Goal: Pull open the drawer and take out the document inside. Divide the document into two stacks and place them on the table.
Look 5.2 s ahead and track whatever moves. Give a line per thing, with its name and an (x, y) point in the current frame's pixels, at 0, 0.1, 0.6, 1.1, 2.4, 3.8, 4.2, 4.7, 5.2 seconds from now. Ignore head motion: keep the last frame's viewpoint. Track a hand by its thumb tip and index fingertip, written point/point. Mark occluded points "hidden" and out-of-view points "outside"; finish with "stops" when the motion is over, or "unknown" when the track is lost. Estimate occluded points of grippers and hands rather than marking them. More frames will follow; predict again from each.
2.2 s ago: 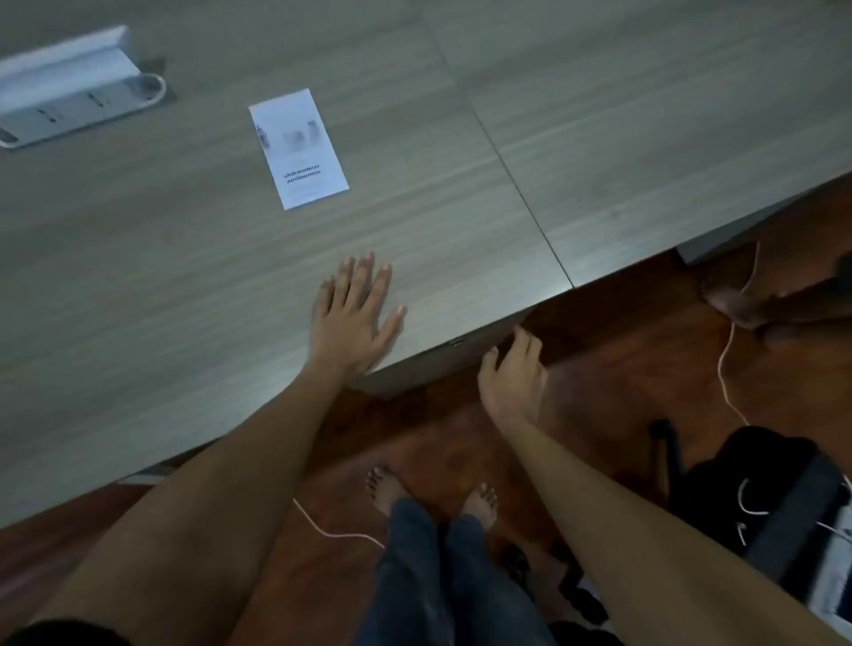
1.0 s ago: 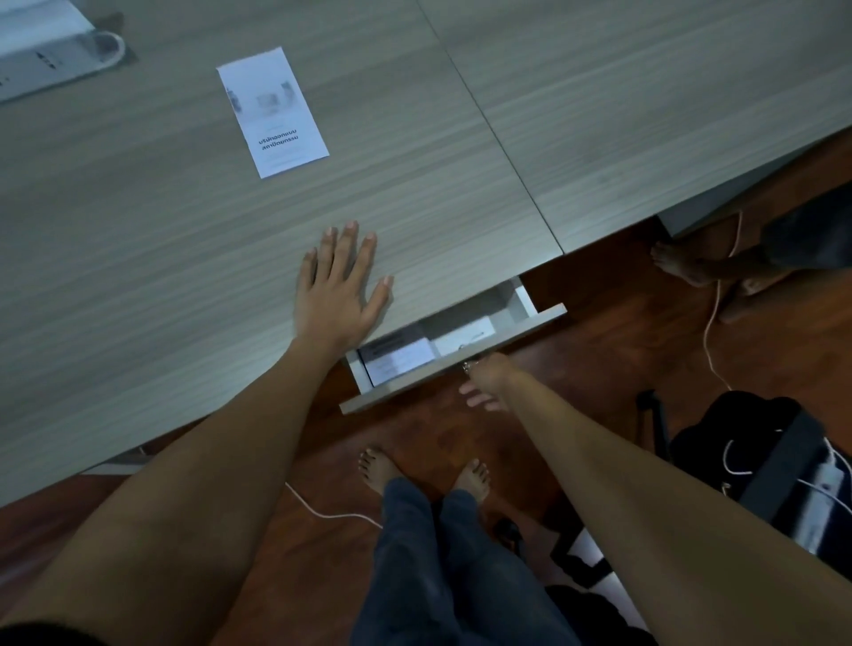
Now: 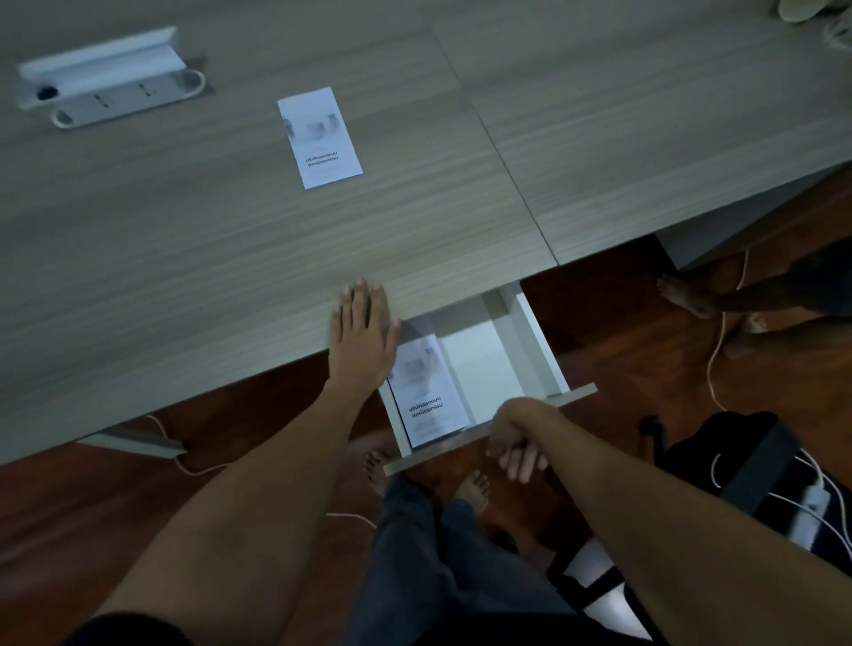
thick stack of white brochures: (425, 389) (425, 389) (425, 389) (425, 385) (450, 420) (339, 214) (343, 195) (343, 189) (293, 123)
thin bunch of white brochures: hidden hidden hidden hidden hidden hidden hidden (352, 173) (317, 114)
left hand: (392, 320)/(370, 286) (399, 337)/(375, 305) (423, 379)/(389, 358) (418, 381)/(386, 365) (425, 386)/(432, 402) (269, 172)/(335, 176) (272, 160)/(322, 163) (280, 146)/(320, 156) (248, 90)/(290, 102)
right hand: (498, 454)/(512, 470) (486, 428)/(498, 443) (447, 371)/(460, 364) (437, 364)/(440, 380) (459, 399)/(455, 406) (345, 161)/(351, 129) (348, 140)/(357, 127) (351, 127)/(355, 122) (307, 62)/(320, 56)

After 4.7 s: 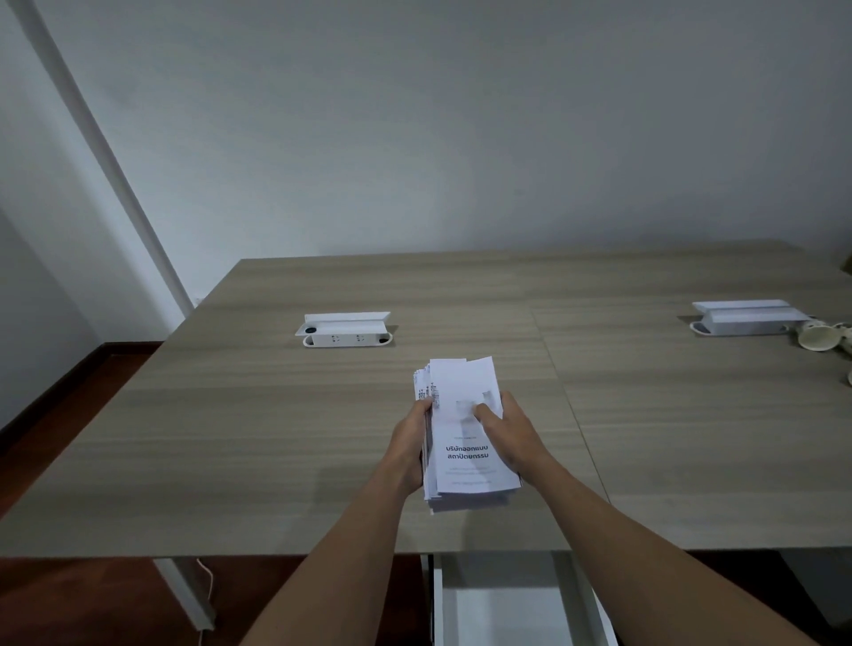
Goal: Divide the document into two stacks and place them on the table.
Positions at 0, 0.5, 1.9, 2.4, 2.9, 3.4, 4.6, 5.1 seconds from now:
thick stack of white brochures: (463, 437) (449, 399) (392, 389) (384, 384) (395, 392) (398, 395) (413, 383) (419, 381)
thin bunch of white brochures: (470, 426) (449, 369) (427, 350) (434, 339) (432, 345) (434, 359) (424, 321) (424, 321)
left hand: (435, 402)/(454, 411) (427, 368)/(445, 376) (374, 364)/(385, 374) (363, 360)/(374, 371) (375, 369)/(387, 381) (380, 373)/(393, 385) (398, 361)/(414, 363) (403, 358)/(419, 366)
right hand: (477, 404)/(479, 400) (463, 366)/(470, 363) (447, 359)/(459, 351) (451, 355)/(464, 350) (448, 362)/(460, 358) (453, 379)/(467, 376) (419, 362)/(425, 360) (422, 359)/(429, 354)

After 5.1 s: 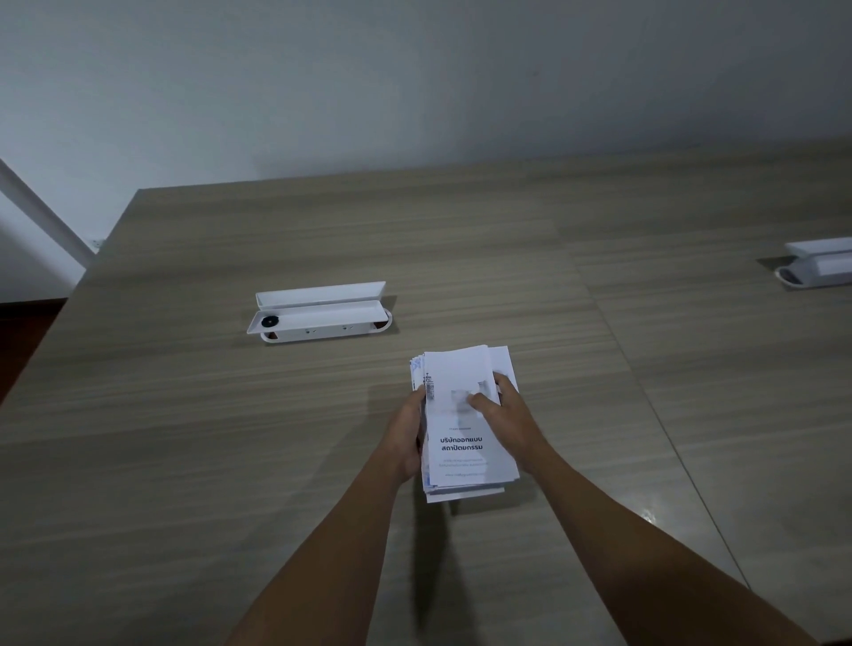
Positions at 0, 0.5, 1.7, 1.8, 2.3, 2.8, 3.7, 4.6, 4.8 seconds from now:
thick stack of white brochures: (463, 425) (454, 428) (421, 405) (419, 407) (426, 420) (434, 428) (473, 426) (438, 405) (422, 410)
second thin bunch of white brochures: (469, 414) (469, 418) (489, 363) (494, 361) (497, 367) (494, 377) (525, 374) stops
blue-patterned food brochures: hidden hidden (417, 393) (415, 396) (427, 411) (436, 417) (480, 416) (510, 385) (512, 387)
left hand: (433, 386)/(457, 394) (425, 388)/(445, 396) (399, 365)/(409, 376) (395, 368)/(404, 378) (404, 381)/(413, 388) (415, 386)/(422, 394) (440, 385)/(465, 393) (410, 372)/(423, 378) (394, 375)/(406, 381)
right hand: (467, 393)/(473, 377) (469, 396)/(481, 373) (494, 365)/(507, 350) (496, 367)/(506, 351) (494, 383)/(501, 359) (500, 377)/(519, 365) (474, 391)/(484, 380) (507, 365)/(523, 354) (509, 368)/(522, 353)

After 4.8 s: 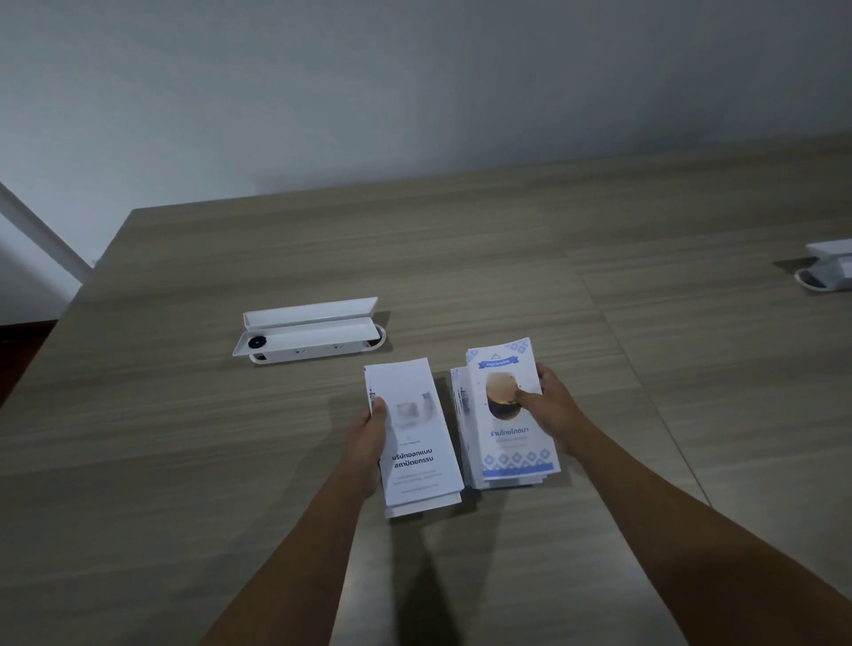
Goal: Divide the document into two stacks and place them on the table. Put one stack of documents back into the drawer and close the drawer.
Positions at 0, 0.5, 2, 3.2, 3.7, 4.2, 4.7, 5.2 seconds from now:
thick stack of white brochures: (414, 436) (417, 437) outside outside outside outside stops
blue-patterned food brochures: (511, 409) (500, 424) (507, 440) stops
left hand: (383, 400)/(398, 404) (387, 406)/(403, 407) outside outside outside outside outside outside
right hand: (507, 389)/(521, 372) (500, 404)/(517, 386) outside outside outside outside outside outside

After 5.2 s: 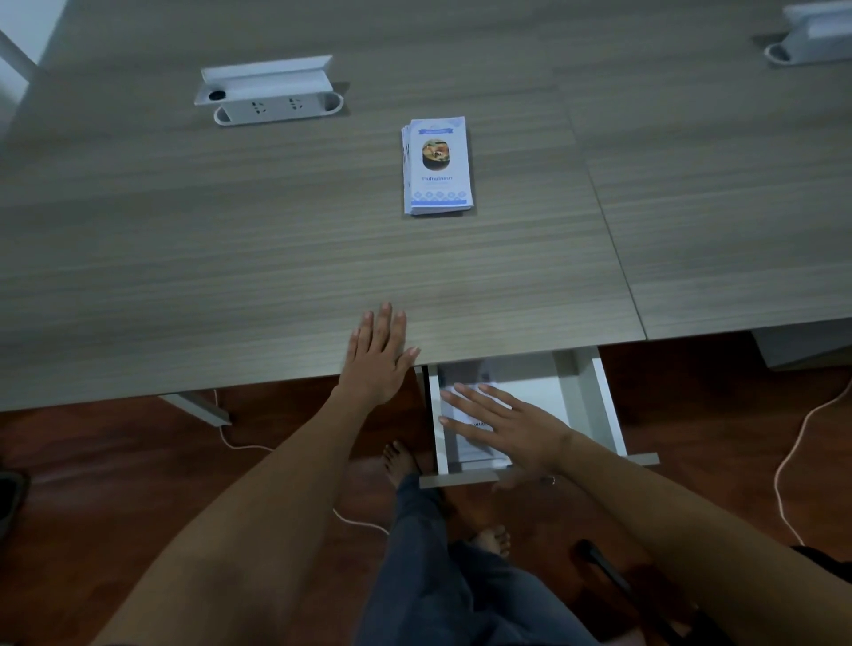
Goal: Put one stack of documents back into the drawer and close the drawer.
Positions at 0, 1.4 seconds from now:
white drawer with wood-grain front: (522, 414) (507, 367)
left hand: (411, 347)/(396, 311) (389, 334)/(374, 295)
right hand: (497, 486)/(447, 409) (479, 370)/(479, 300)

